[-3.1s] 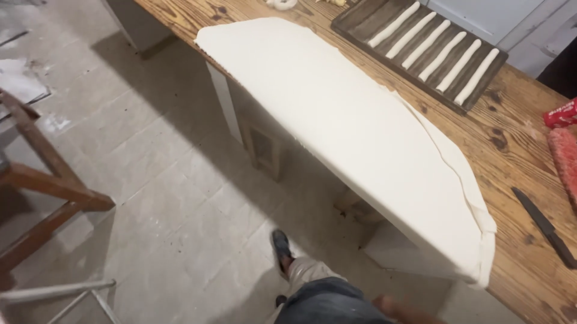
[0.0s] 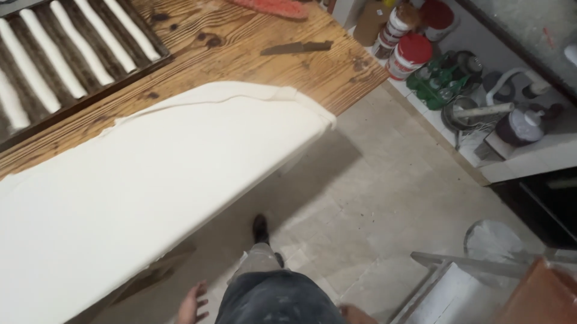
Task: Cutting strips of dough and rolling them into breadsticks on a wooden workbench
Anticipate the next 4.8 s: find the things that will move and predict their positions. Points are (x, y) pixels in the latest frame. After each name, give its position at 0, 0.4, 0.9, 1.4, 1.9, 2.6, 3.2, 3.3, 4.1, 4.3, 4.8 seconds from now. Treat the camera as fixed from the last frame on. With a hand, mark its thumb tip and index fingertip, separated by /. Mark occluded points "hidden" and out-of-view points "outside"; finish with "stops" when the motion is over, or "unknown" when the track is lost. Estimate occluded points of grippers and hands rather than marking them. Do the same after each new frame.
large white dough sheet: (122, 198) (122, 198) (122, 198) (122, 198) (204, 163) (218, 135) (212, 155) (221, 154) (230, 149) (229, 151) (225, 156)
dark-handled kitchen knife: (298, 48) (298, 48) (298, 48) (298, 15) outside stops
left hand: (197, 283)/(206, 282) (240, 232)/(241, 236) (254, 185)/(256, 188) (292, 153)/(299, 154) (321, 129)/(312, 135) (354, 60)/(339, 58) (352, 97)/(336, 96) (351, 93)/(334, 97) (352, 92)/(333, 98) (352, 94)/(333, 100) (354, 98)/(334, 103)
right hand: (331, 316)/(332, 314) (335, 201)/(335, 193) (334, 61)/(335, 45) (317, 30)/(315, 9) (295, 99)/(282, 82) outside (302, 55)/(286, 55) (294, 76)/(278, 64) (261, 39)/(258, 38) (268, 52)/(258, 51) (255, 75)/(245, 68)

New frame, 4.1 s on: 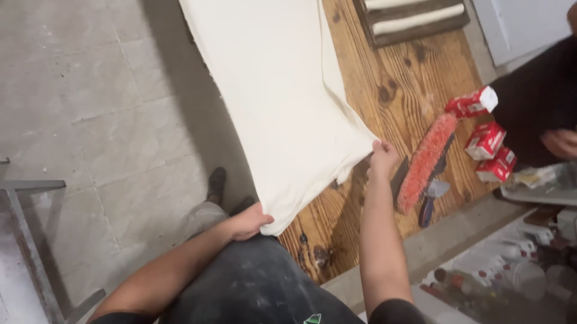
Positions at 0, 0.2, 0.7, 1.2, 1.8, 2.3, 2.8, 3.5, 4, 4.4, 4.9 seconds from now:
large white dough sheet: (270, 90) (269, 90) (264, 80) (270, 88) (269, 84) (303, 89) (280, 70) (273, 39) (273, 42) outside outside
left hand: (280, 215)/(283, 196) (280, 217)/(282, 197) (277, 224)/(281, 202) (273, 220)/(279, 199) (273, 210)/(273, 194) (327, 261)/(315, 266) (300, 258)/(319, 240) (293, 251)/(304, 240) (249, 201)/(255, 201) (124, 121)/(137, 124) (110, 22)/(124, 29)
right hand: (376, 139)/(379, 138) (361, 146)/(365, 136) (328, 105)/(339, 96) (374, 105)/(374, 106) (335, 130)/(343, 130) (435, 172)/(435, 173) (366, 179)/(369, 182) (314, 236)/(317, 239) (315, 253)/(311, 253) (310, 244)/(321, 235) (305, 181)/(321, 208)

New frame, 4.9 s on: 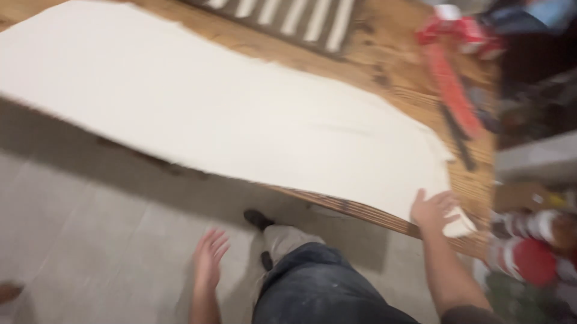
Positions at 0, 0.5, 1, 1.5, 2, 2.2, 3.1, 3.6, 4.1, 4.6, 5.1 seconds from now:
large white dough sheet: (216, 112) (216, 112) (178, 99) (176, 81) (156, 53) (156, 53) (26, 13) (11, 5) (43, 18) (64, 21) (116, 37)
left hand: (212, 239)/(215, 232) (187, 146)/(178, 163) (198, 139)/(200, 139) (196, 154)/(195, 159) (99, 122)/(100, 119) (80, 115)/(77, 116) outside outside outside outside (32, 103)/(54, 86)
right hand: (423, 190)/(450, 194) (235, 74)/(243, 57) (207, 45)/(214, 45) (232, 31)/(234, 18) (213, 136)/(216, 117) (188, 127)/(191, 108) outside outside (31, 65)/(50, 45) (62, 79)/(79, 63) (105, 103)/(118, 86)

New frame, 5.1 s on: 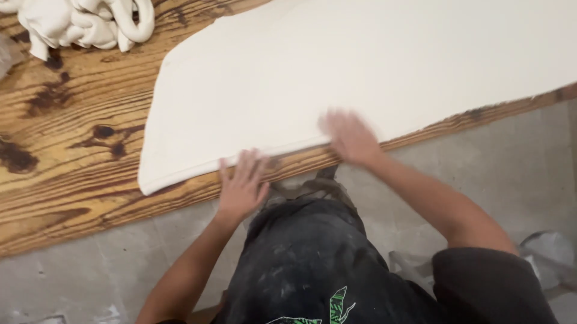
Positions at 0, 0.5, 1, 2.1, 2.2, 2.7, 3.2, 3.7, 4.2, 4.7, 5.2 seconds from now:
large white dough sheet: (361, 72) (402, 48) (390, 44) (462, 22) (472, 21) outside outside outside outside outside outside
left hand: (269, 183)/(269, 157) (360, 158)/(357, 129) (393, 129)/(393, 102) (467, 108)/(473, 79) (474, 105)/(477, 75) (543, 91)/(556, 64) outside outside outside outside outside
right hand: (326, 142)/(320, 117) (377, 153)/(366, 130) (416, 93)/(412, 68) (508, 86)/(499, 63) (529, 51)/(532, 24) (566, 64)/(566, 40) outside outside outside outside outside

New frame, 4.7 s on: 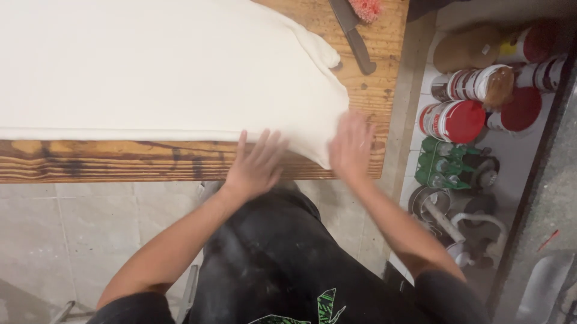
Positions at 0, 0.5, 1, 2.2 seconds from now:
large white dough sheet: (158, 72) (160, 60) (141, 57) (110, 79)
dark-handled kitchen knife: (351, 31) (351, 31) (351, 31) (348, 17)
left hand: (282, 171)/(288, 143) (293, 165)/(299, 138) (295, 156)/(299, 127) (84, 145)/(76, 118)
right hand: (331, 140)/(343, 116) (308, 163)/(313, 136) (333, 132)/(339, 106) (354, 63)/(369, 43)

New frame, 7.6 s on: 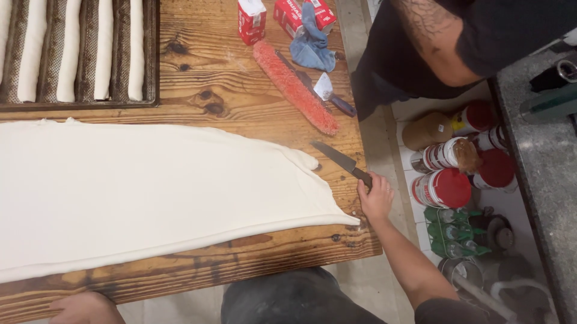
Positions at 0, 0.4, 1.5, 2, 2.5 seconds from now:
dark-handled kitchen knife: (343, 163) (343, 160) hidden hidden (175, 160)
left hand: (48, 306)/(56, 311) (49, 307)/(61, 309) (59, 300)/(50, 312) (43, 279)/(39, 270) outside

